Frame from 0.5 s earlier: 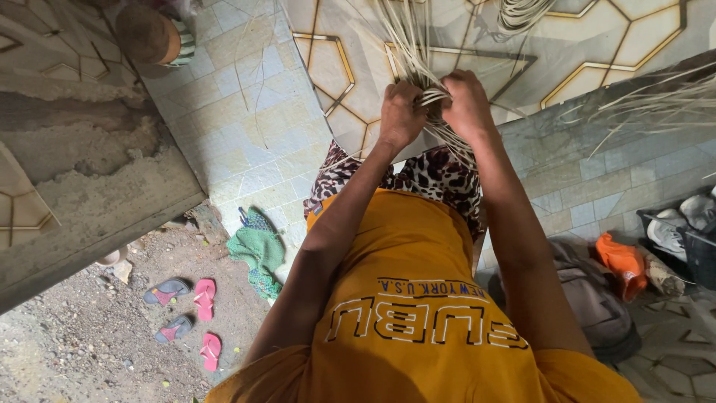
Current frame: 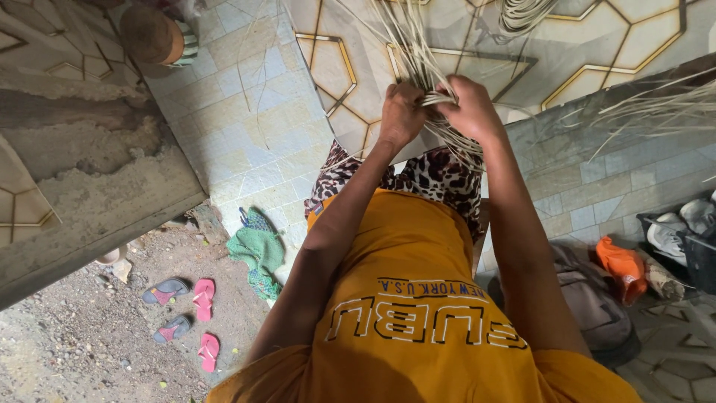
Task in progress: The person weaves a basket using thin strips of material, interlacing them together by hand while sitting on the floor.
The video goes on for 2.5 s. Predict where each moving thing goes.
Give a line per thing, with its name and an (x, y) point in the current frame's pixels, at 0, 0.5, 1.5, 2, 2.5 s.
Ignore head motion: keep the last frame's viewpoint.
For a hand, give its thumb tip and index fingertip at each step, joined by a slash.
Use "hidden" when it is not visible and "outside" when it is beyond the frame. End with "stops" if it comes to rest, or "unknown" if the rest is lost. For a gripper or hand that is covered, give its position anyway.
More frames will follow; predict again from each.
right hand: (438, 106)/(439, 93) (435, 111)/(441, 106) (444, 107)/(445, 116) (447, 98)/(444, 83) (455, 101)/(455, 103)

